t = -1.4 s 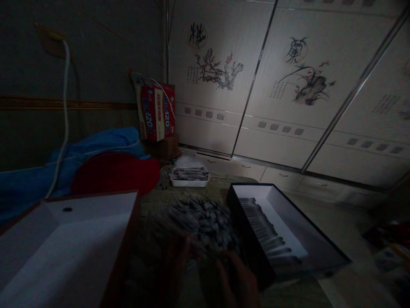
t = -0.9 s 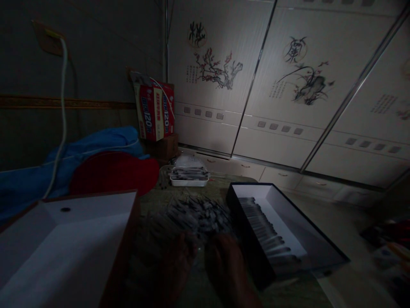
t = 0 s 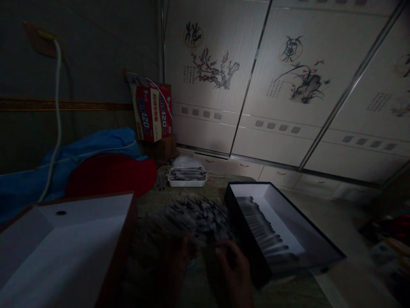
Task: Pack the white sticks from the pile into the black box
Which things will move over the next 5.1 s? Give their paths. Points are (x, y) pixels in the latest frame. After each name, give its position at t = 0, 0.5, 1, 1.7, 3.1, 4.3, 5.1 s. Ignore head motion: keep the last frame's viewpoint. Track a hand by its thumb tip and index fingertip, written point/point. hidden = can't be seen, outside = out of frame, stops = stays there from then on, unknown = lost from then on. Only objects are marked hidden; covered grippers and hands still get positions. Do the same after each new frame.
translucent white stick: (184, 240) (192, 243) (194, 244) (195, 243) (194, 244) (197, 247) (235, 230)
left hand: (191, 236)/(188, 239) (193, 241)/(189, 241) (195, 239)/(193, 242) (198, 240)/(197, 244) (198, 241)/(198, 245) (198, 243)/(198, 247) (211, 239)/(218, 237)
right hand: (218, 250)/(214, 249) (212, 256)/(211, 253) (212, 255)/(211, 253) (214, 262)/(215, 251) (211, 268)/(209, 262) (210, 272)/(211, 261) (235, 249)/(230, 243)

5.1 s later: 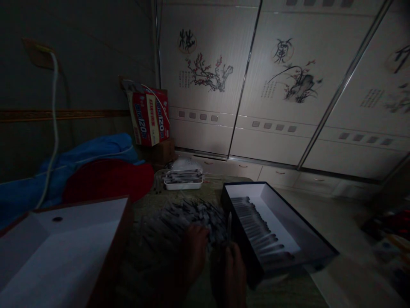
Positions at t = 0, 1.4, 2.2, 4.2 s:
translucent white stick: (229, 231) (194, 260) (190, 256) hidden
left hand: (205, 241)/(213, 239) (169, 231)/(175, 232) (182, 234)/(186, 239) (179, 236)/(184, 234)
right hand: (229, 250)/(225, 244) (201, 270)/(195, 265) (197, 271)/(193, 277) unknown

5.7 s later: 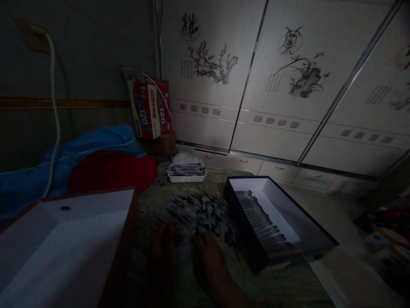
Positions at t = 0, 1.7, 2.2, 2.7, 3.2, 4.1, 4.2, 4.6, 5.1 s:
translucent white stick: hidden (186, 228) (187, 232) (188, 234) (184, 229) (188, 231) (195, 234) (198, 235) (199, 238)
left hand: (171, 226)/(177, 224) (187, 226)/(188, 227) (190, 226)/(190, 229) (195, 233)/(194, 234) (190, 229)/(188, 228) (193, 231)/(191, 231) (195, 232)/(194, 231) (198, 233)/(198, 234) (202, 236)/(200, 236)
right hand: (202, 254)/(191, 247) (224, 266)/(221, 262) unknown

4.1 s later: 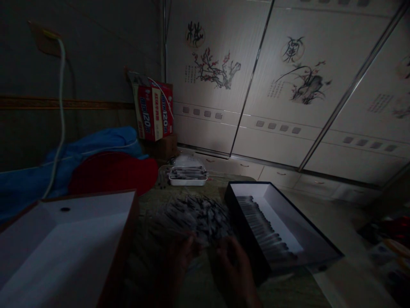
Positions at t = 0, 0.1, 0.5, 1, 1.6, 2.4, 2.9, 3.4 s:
translucent white stick: (188, 237) (195, 240) (198, 242) (199, 245) (199, 245) (200, 245) (201, 246) (202, 248)
left hand: (193, 237)/(192, 237) (195, 238)/(195, 237) (199, 240)/(198, 240) (202, 243)/(200, 243) (204, 243)/(203, 244) (205, 244)/(204, 246) stops

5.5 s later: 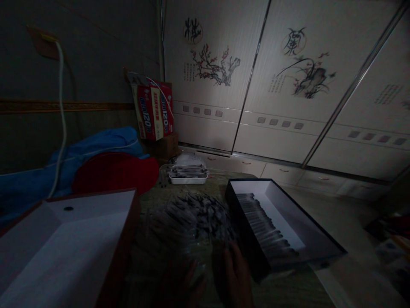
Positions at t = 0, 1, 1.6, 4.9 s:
translucent white stick: (227, 248) (228, 244) (229, 242) (277, 235)
left hand: (187, 286)/(205, 277) (204, 258)/(210, 234) (206, 228)/(208, 225) (189, 233)/(189, 231)
right hand: (227, 253)/(225, 245) (226, 254)/(226, 244) (226, 254)/(226, 244) (288, 231)/(286, 236)

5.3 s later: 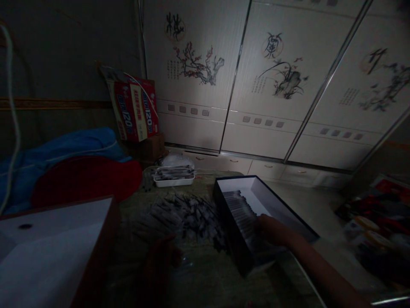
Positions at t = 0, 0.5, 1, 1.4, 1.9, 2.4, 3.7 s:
translucent white stick: hidden hidden hidden (185, 253) (166, 245) (159, 242) (166, 240)
left hand: (172, 241)/(174, 238) (161, 242)/(164, 237) (162, 243)/(165, 239) (169, 249)/(171, 249) (173, 238)/(176, 246) (167, 232)/(166, 239) (167, 242)/(163, 240)
right hand: (262, 232)/(259, 238) (257, 218)/(251, 219) (198, 281)/(188, 258) (205, 261)/(202, 258) (202, 231)/(199, 237) (206, 228)/(203, 230) (210, 239)/(204, 241)

